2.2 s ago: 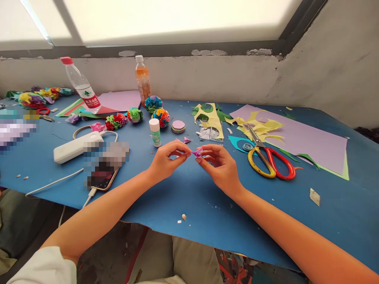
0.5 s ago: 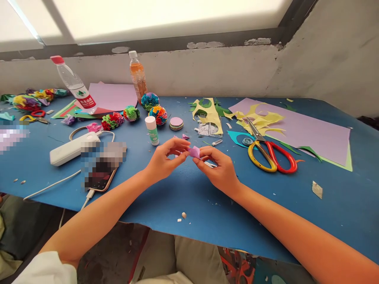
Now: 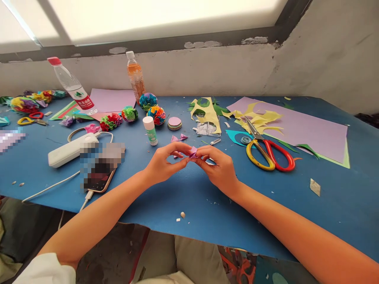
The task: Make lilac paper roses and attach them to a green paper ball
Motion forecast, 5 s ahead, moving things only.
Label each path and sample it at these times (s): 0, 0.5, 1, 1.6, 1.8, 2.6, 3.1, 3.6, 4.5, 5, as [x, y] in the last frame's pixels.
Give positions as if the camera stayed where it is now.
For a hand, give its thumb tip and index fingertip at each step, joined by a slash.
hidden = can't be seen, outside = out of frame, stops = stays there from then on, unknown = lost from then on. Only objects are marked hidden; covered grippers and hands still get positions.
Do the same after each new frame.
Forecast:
small folded lilac paper petal: [193, 152] [192, 151] [190, 148] [189, 152] [191, 153] [190, 156] [188, 158] [189, 156] [192, 156] [192, 157]
left hand: [190, 159]/[191, 150] [187, 153]/[188, 146] [187, 156]/[188, 150] [186, 149]/[186, 148] [191, 155]/[189, 153] [188, 155]/[191, 154] [191, 160]/[188, 157] [188, 153]/[192, 153] [190, 156]/[193, 153] [192, 159]/[194, 154]
right hand: [193, 157]/[194, 157] [195, 154]/[197, 146] [194, 153]/[195, 155] [189, 157]/[190, 150] [193, 156]/[189, 153] [194, 155]/[192, 156] [192, 157]/[189, 158] [192, 156]/[191, 155] [195, 153]/[194, 157] [195, 155]/[196, 158]

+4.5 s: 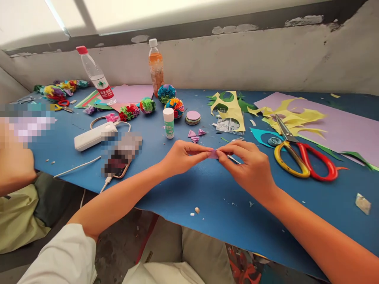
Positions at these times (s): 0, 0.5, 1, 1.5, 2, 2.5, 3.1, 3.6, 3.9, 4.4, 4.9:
small folded lilac paper petal: [214, 154] [214, 155] [213, 156] [212, 156] [210, 157] [209, 163] [201, 178] [201, 178] [203, 177] [205, 168] [212, 158]
left hand: [212, 154]/[215, 151] [214, 157]/[216, 152] [212, 153]/[214, 152] [214, 155]/[214, 143] [210, 156]/[210, 154] [208, 160]/[206, 157] [201, 172]/[199, 173] [200, 173]/[197, 177] [204, 176]/[196, 180] [205, 164]/[202, 168] [213, 159]/[213, 159]
right hand: [219, 151]/[217, 154] [218, 152]/[219, 156] [217, 154]/[218, 158] [217, 154]/[214, 156] [215, 157]/[212, 158] [207, 161]/[207, 160] [206, 173]/[205, 175] [205, 173]/[204, 176] [212, 175]/[205, 177] [210, 164]/[207, 166] [215, 157]/[213, 158]

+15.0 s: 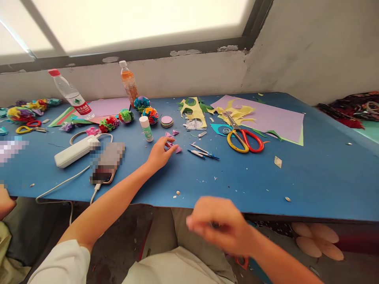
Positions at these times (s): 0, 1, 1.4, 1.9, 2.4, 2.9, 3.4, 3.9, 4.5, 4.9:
silver and blue drawing compass: [203, 153] [298, 154] [276, 122] [226, 136] [226, 143] [230, 145] [235, 143] [222, 160] [223, 167] [217, 165]
small grey-blue round plastic cap: hidden [226, 133] [220, 134] [194, 151] [195, 153] [193, 150] [196, 154] [196, 154] [198, 155] [200, 157]
left hand: [179, 148]/[177, 143] [233, 138]/[228, 133] [222, 140]/[225, 131] [199, 154]/[193, 147] [197, 159]/[194, 149] [195, 158]/[192, 148] [196, 160]/[195, 153] [193, 159]/[200, 152] [196, 160]/[199, 153] [196, 162]/[202, 155]

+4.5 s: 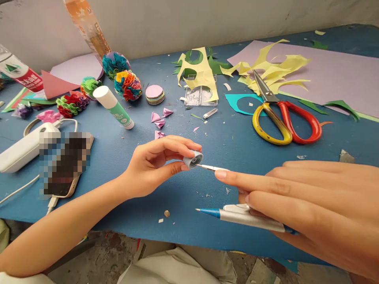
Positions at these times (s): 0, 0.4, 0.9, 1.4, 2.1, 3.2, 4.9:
silver and blue drawing compass: [252, 215] [232, 205] [235, 221] [241, 219] [230, 219] [234, 231] hidden
small grey-blue round plastic cap: [193, 159] [197, 163] [196, 163] [196, 163] [199, 168] [200, 172] [187, 154]
left hand: [189, 168]/[195, 159] [189, 169]/[200, 162] [189, 169]/[198, 164] [185, 171]/[201, 166] [189, 173]/[207, 172] [185, 174]/[203, 176] [182, 151]/[200, 144]
right hand: [248, 203]/[243, 209] [234, 193]/[223, 203] [265, 219]/[232, 215] [254, 228]/[241, 211] [251, 226]/[236, 213] [252, 225]/[240, 224] unknown

